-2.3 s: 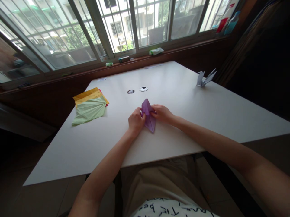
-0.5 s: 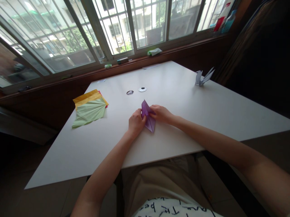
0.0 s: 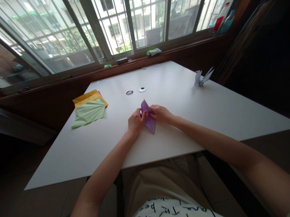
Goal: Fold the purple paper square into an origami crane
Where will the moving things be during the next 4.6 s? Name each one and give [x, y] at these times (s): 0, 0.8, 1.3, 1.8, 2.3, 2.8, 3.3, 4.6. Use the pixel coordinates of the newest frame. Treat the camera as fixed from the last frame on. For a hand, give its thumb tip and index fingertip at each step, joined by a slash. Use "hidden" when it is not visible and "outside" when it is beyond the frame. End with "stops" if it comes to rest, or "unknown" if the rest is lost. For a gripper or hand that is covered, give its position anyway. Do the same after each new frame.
left hand: [146, 111]/[143, 112] [140, 113]/[142, 107] [141, 114]/[142, 106] [142, 115]/[145, 109] [144, 114]/[145, 108] [147, 113]/[146, 111] [145, 112]/[145, 113] [144, 111]/[142, 111]
right hand: [149, 113]/[150, 114] [151, 110]/[152, 112] [151, 110]/[151, 112] [151, 112]/[151, 114] [150, 112]/[151, 114] [151, 110]/[153, 112] [150, 112]/[150, 112] [151, 107]/[151, 108]

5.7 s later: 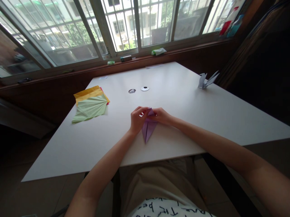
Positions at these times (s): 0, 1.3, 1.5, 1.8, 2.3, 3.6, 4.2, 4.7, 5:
folded purple origami paper: [149, 122] [149, 124] [149, 124] [149, 123] [149, 122] [150, 115] stops
left hand: [149, 110]/[150, 110] [145, 109]/[144, 117] [146, 109]/[146, 115] [147, 109]/[147, 112] [147, 108]/[147, 109] [143, 113]/[145, 112] [143, 114]/[144, 110] [144, 114]/[146, 112] [144, 114]/[145, 112]
right hand: [148, 117]/[148, 118] [148, 118]/[152, 120] [148, 118]/[150, 119] [149, 118]/[149, 120] [149, 117]/[149, 118] [153, 111]/[152, 112] [153, 112]/[150, 109] stops

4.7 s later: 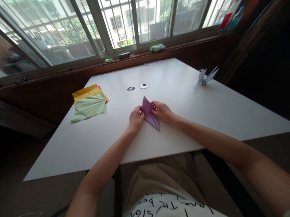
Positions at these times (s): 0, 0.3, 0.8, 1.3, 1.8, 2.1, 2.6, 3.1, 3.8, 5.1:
folded purple origami paper: [150, 113] [149, 113] [149, 113] [149, 113] [150, 113] [150, 113] [149, 114] [150, 114] [150, 115] [149, 119]
left hand: [143, 112]/[145, 110] [143, 112]/[144, 109] [143, 112]/[145, 110] [143, 112]/[145, 110] [143, 112]/[145, 110] [143, 112]/[145, 110] [144, 112]/[145, 111] [144, 112]/[145, 111] [144, 110]/[144, 107] [145, 105]/[147, 110]
right hand: [152, 110]/[149, 106] [152, 110]/[149, 106] [152, 110]/[149, 106] [152, 110]/[149, 106] [152, 110]/[149, 107] [152, 110]/[149, 107] [151, 110]/[149, 107] [151, 110]/[149, 107] [152, 110]/[149, 108] [150, 113]/[151, 115]

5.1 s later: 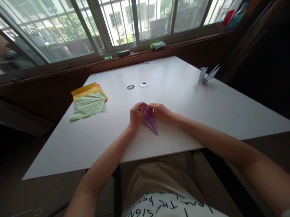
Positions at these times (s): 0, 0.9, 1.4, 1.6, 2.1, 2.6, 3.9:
left hand: [145, 104]/[147, 108] [144, 103]/[146, 105] [142, 109]/[144, 105] stops

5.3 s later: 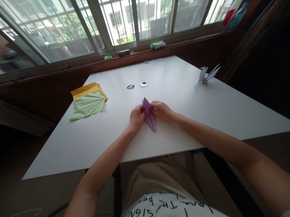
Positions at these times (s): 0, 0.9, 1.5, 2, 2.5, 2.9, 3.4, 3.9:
left hand: [143, 110]/[146, 110] [143, 110]/[145, 110] [142, 111]/[141, 99] [147, 111]/[151, 109] [148, 112]/[152, 110] [152, 114]/[152, 108] [153, 115]/[151, 107] [152, 115]/[153, 112]
right hand: [151, 110]/[151, 111] [151, 110]/[151, 112] [150, 110]/[148, 104] [150, 109]/[147, 104] [150, 110]/[147, 108] [152, 107]/[147, 104] [151, 108]/[146, 105] [152, 107]/[148, 108]

